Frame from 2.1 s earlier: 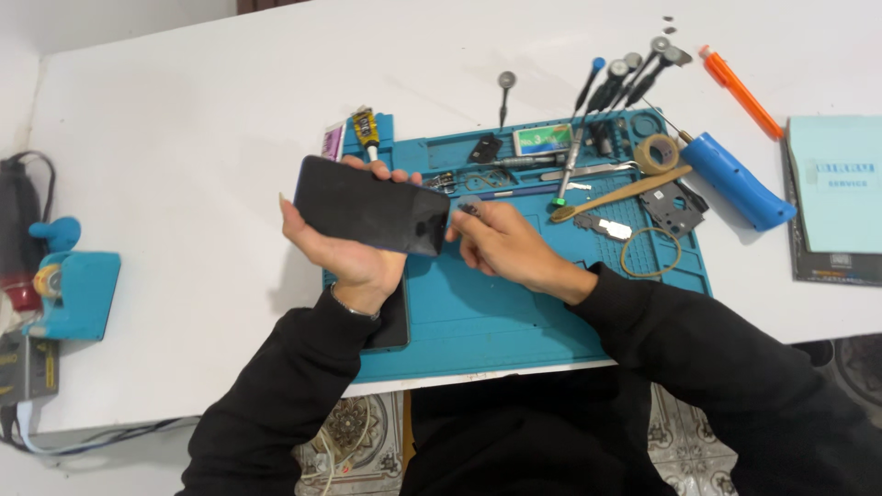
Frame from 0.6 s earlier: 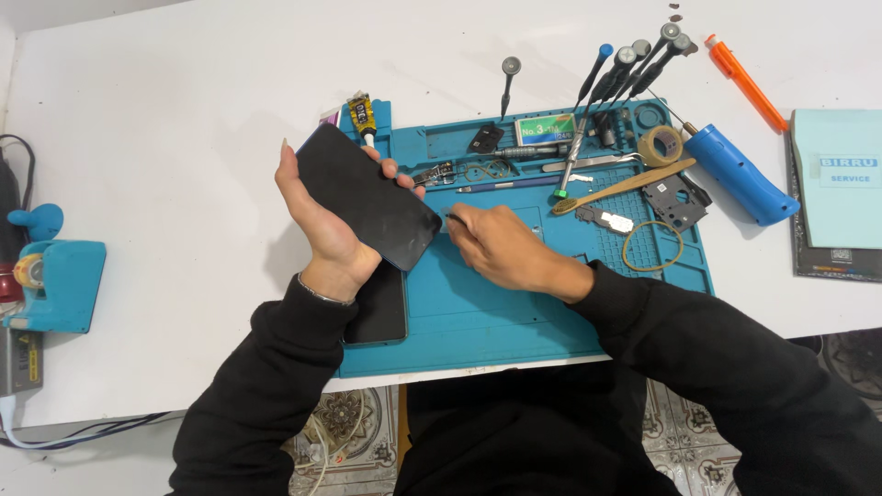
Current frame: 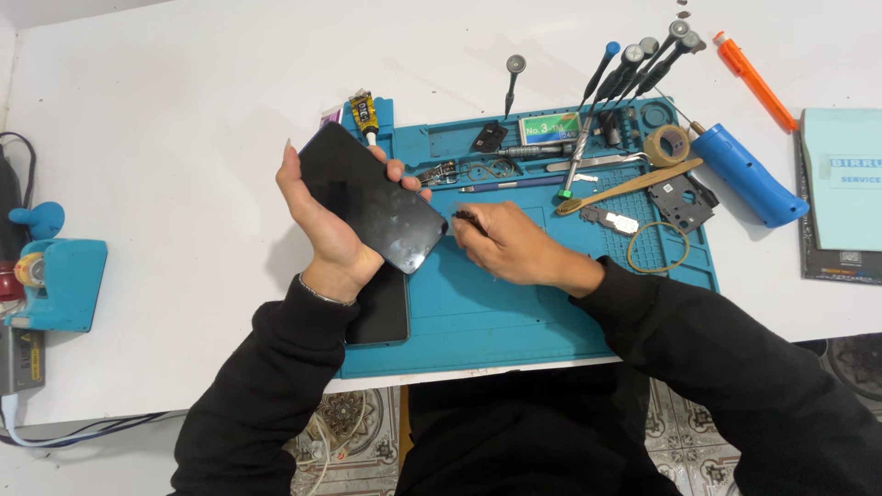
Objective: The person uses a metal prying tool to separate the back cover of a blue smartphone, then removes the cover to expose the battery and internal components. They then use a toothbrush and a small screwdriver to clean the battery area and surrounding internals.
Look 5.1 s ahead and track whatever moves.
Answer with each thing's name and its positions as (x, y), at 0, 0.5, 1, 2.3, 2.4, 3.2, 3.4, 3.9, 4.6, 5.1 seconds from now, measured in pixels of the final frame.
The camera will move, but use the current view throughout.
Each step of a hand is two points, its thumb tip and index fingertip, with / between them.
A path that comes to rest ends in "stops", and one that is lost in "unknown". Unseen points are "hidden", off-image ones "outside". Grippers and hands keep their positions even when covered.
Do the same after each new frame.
smartphone body with black screen and white battery: (372, 197) (398, 206) (408, 210) (422, 199) (419, 199) (445, 178) (450, 171) (473, 168) (529, 255) (516, 280)
blue phone back cover: hidden (374, 234) (391, 239) (393, 241) (393, 243) (386, 230) (388, 227) (389, 233) (381, 243) (384, 289)
small flat prying tool: (459, 218) (454, 200) hidden hidden hidden hidden hidden hidden (450, 230) (450, 230)
left hand: (280, 149)/(373, 159) (322, 150)/(409, 166) (323, 165)/(411, 169) (329, 158)/(415, 164) (327, 157)/(416, 162) (323, 153)/(415, 148) (318, 151)/(411, 150) (322, 158)/(427, 165) (361, 136)/(391, 140) (416, 176)/(395, 176)
right hand: (455, 224)/(470, 247) (453, 217)/(466, 223) (453, 221)/(467, 172) (443, 243)/(449, 192) (448, 233)/(449, 190) (480, 193)/(457, 165) (491, 179)/(462, 158) (504, 151)/(482, 160) (524, 249)/(523, 247) (510, 283)/(505, 246)

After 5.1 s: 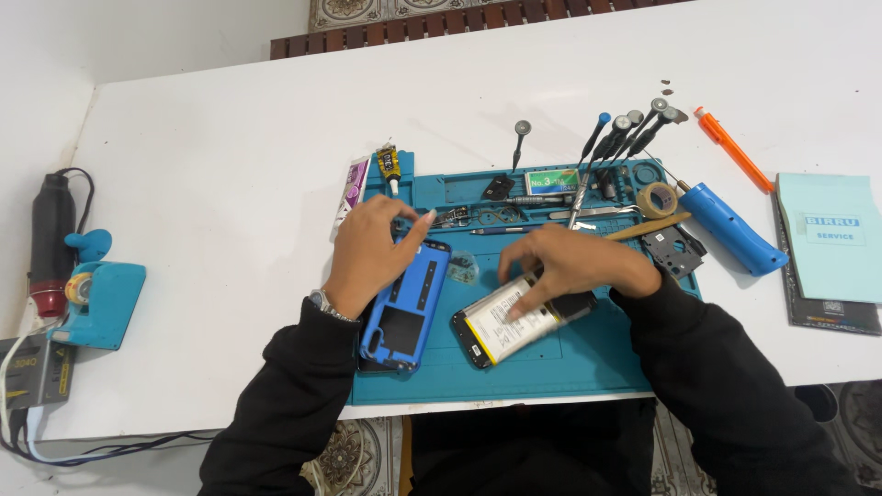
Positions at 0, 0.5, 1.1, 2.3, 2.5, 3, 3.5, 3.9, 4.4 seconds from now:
smartphone body with black screen and white battery: (521, 316) (499, 296) (453, 236) (518, 320) (508, 294) (492, 262) (494, 264) (496, 265) (454, 239)
blue phone back cover: (407, 306) (416, 345) stops
wooden toothbrush: (641, 229) (641, 229) (602, 235) (502, 214) (582, 160) (376, 358) (373, 371) (380, 394) (445, 358)
left hand: (433, 217)/(414, 217) (485, 336)/(478, 265) (466, 252)/(475, 230) (483, 318)/(491, 299) (490, 303)/(487, 278) (461, 269)/(468, 244) (460, 264)/(468, 242) (466, 270)/(470, 246) (467, 259)/(443, 217)
right hand: (516, 318)/(511, 285) (490, 246)/(478, 209) (595, 251)/(601, 229) (535, 218)/(518, 214) (579, 197)/(572, 201) (438, 397)/(390, 361) (419, 395)/(377, 374) (413, 412)/(382, 404) (504, 361)/(495, 377)

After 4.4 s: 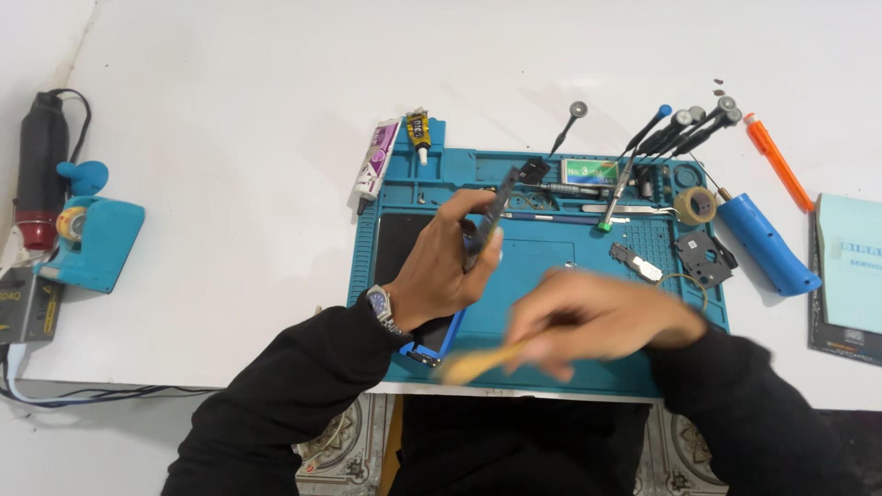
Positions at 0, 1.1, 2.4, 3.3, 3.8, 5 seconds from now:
smartphone body with black screen and white battery: (489, 220) (474, 240) (452, 219) stops
wooden toothbrush: (503, 354) (525, 244) (508, 281) (524, 252) (545, 240) (516, 263)
left hand: (499, 243)/(482, 195) (430, 184)/(509, 216) (423, 172)/(481, 189) stops
right hand: (535, 356)/(521, 370) (535, 246)/(556, 257) (505, 292)/(539, 282) (523, 258)/(544, 249) (539, 246)/(564, 237) (509, 279)/(561, 264)

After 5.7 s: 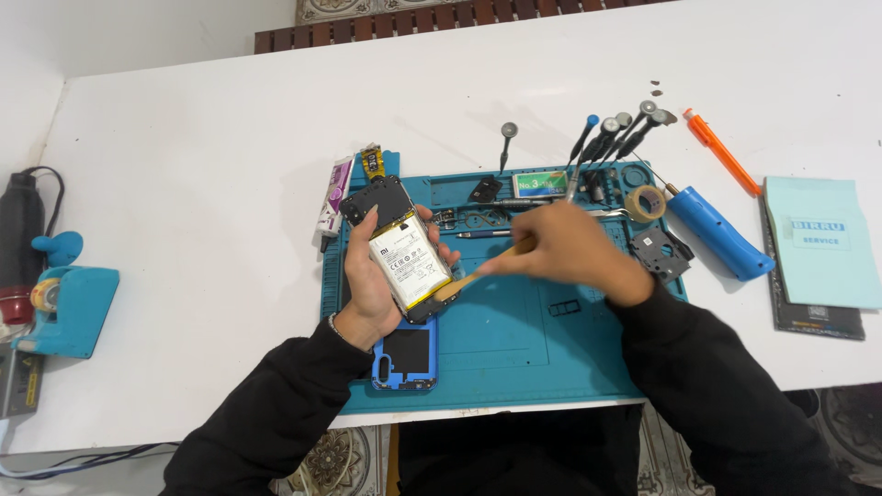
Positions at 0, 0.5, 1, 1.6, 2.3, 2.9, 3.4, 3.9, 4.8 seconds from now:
smartphone body with black screen and white battery: (401, 249) (402, 249) (403, 249) (422, 259) (417, 257) (407, 250) stops
wooden toothbrush: (489, 267) (470, 285) (455, 302) (474, 252) (482, 222) (471, 254) (475, 233) (482, 279) (476, 306)
left hand: (368, 210)/(425, 217) (369, 209)/(427, 216) (341, 208)/(435, 210) (352, 213)/(453, 204) (356, 208)/(451, 200) (336, 211)/(431, 193) (345, 211)/(436, 195) (350, 207)/(435, 192) (339, 211)/(426, 200)
right hand: (487, 281)/(533, 262) (481, 277)/(505, 275) (469, 300)/(499, 292) (486, 240)/(514, 254) (502, 217)/(532, 232) (496, 253)/(523, 252) (502, 232)/(524, 240) (496, 267)/(522, 264) (484, 310)/(512, 289)

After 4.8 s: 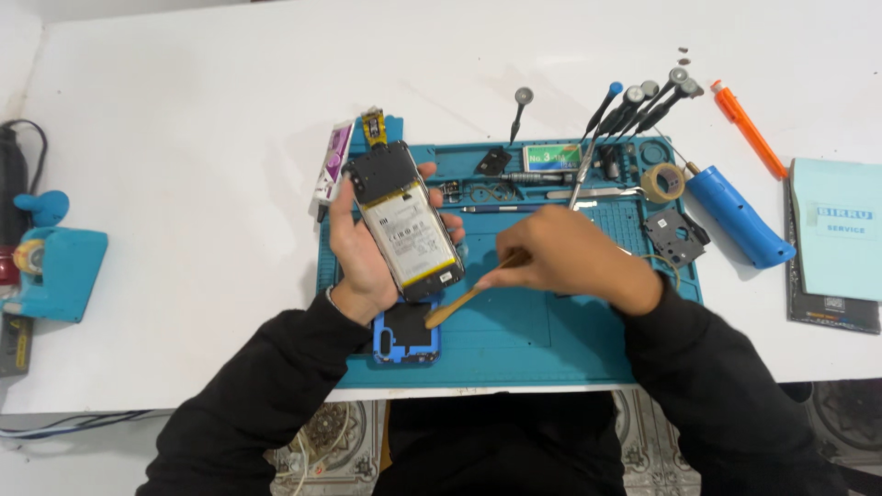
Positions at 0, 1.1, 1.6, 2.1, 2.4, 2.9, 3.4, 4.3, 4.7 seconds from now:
smartphone body with black screen and white battery: (405, 222) (387, 214) (387, 213) (386, 214) (387, 215) (392, 216) stops
small dark gray screwdriver: (535, 178) (532, 173) (537, 187) (512, 224) (505, 242) (498, 251) (499, 250) (500, 249) (494, 254)
left hand: (337, 179)/(430, 170) (311, 186)/(405, 158) (313, 184)/(407, 158) (313, 185)/(405, 158) (322, 184)/(408, 159) (378, 178)/(417, 164) (394, 184)/(418, 167) stops
right hand: (486, 290)/(517, 268) (542, 162)/(533, 174) (547, 164)/(525, 182) (497, 238)/(494, 223) (489, 257)/(492, 245) (480, 260)/(495, 252) (478, 256)/(498, 254) (475, 255)/(495, 251) (478, 270)/(489, 244)

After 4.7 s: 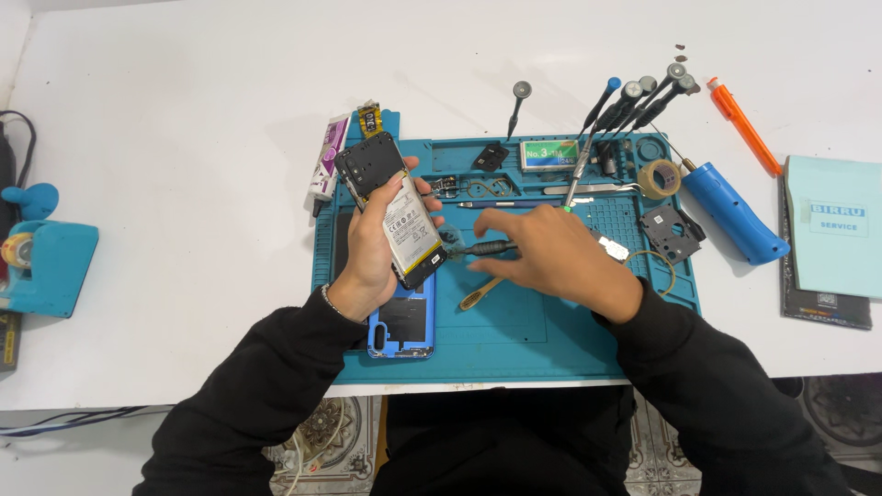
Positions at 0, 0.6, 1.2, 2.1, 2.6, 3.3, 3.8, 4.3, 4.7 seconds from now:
smartphone body with black screen and white battery: (393, 211) (393, 210) (393, 208) (397, 211) (397, 211) (397, 211) (401, 216) (418, 227) (410, 221)
small dark gray screwdriver: (492, 248) (492, 249) (493, 248) (488, 253) (491, 250) (492, 250) (514, 237) (516, 236) (510, 205)
left hand: (393, 178)/(417, 161) (397, 181)/(414, 159) (400, 180)/(414, 159) (405, 183)/(422, 162) (407, 183)/(422, 164) (407, 184)/(422, 165) (398, 189)/(433, 168) (395, 195)/(455, 183) (383, 190)/(442, 174)
right hand: (476, 265)/(487, 239) (473, 260)/(491, 246) (481, 261)/(481, 249) (489, 268)/(486, 232) (480, 267)/(489, 220) (483, 268)/(493, 237) (501, 252)/(522, 242) (503, 251)/(525, 240) (503, 219)/(515, 205)

